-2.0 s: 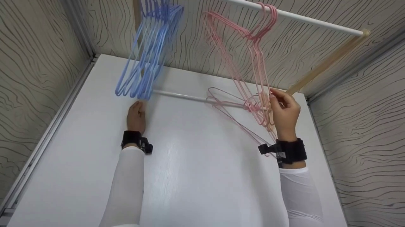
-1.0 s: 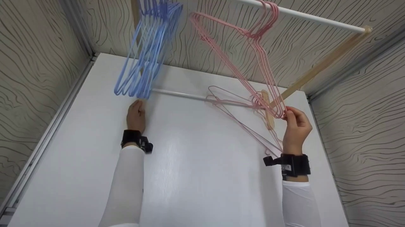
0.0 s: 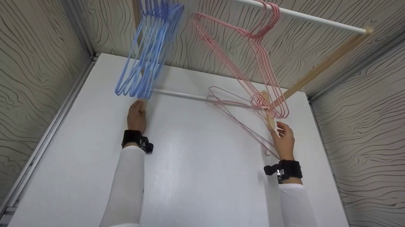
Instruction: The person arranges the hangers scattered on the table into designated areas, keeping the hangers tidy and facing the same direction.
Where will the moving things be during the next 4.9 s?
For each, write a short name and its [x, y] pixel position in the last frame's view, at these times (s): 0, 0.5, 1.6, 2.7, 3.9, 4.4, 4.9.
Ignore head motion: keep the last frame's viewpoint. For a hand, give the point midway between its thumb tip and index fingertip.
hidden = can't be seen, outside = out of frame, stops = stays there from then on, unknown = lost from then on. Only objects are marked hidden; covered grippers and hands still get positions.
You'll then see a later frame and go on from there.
pink wire hanger: [245, 115] [245, 115] [245, 116] [241, 115] [230, 115] [228, 111] [239, 104]
right hand: [279, 132] [278, 136] [277, 140] [278, 136] [261, 139] [260, 136] [269, 130]

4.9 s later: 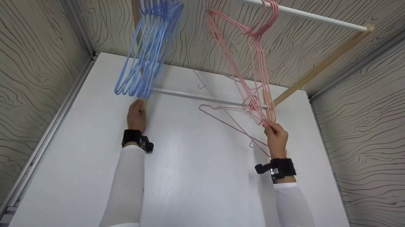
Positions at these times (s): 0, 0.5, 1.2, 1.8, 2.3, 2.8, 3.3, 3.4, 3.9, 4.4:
pink wire hanger: [239, 103] [253, 90] [268, 76] [270, 65] [266, 58] [258, 58] [252, 60] stops
right hand: [269, 129] [279, 118] [293, 107] [297, 101] [296, 94] [289, 93] [284, 93] [284, 93] [283, 95] [282, 98]

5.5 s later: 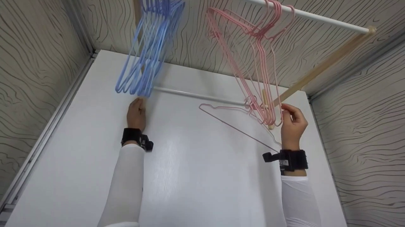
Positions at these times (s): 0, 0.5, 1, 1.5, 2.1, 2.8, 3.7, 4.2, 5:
right hand: [288, 112] [281, 121] [277, 128] [274, 133] [273, 135] [273, 137] [275, 135] [276, 134] [275, 131]

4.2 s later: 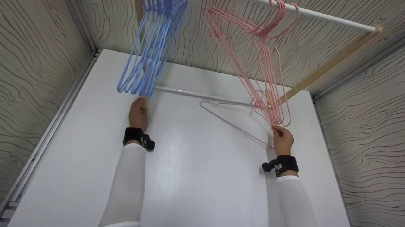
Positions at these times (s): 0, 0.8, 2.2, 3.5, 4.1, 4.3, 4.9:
pink wire hanger: [246, 119] [244, 116] [256, 95] [276, 72] [282, 65] [283, 65] [292, 62]
right hand: [278, 134] [278, 131] [286, 118] [308, 100] [318, 92] [321, 91] [327, 88]

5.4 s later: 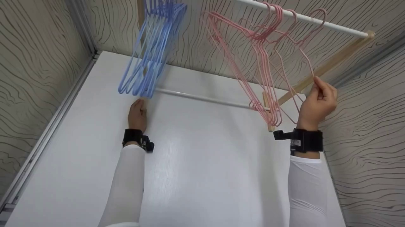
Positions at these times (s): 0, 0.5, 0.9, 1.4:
pink wire hanger: [286, 61] [274, 62] [266, 62] [257, 62]
right hand: [319, 86] [305, 86] [294, 88] [283, 89]

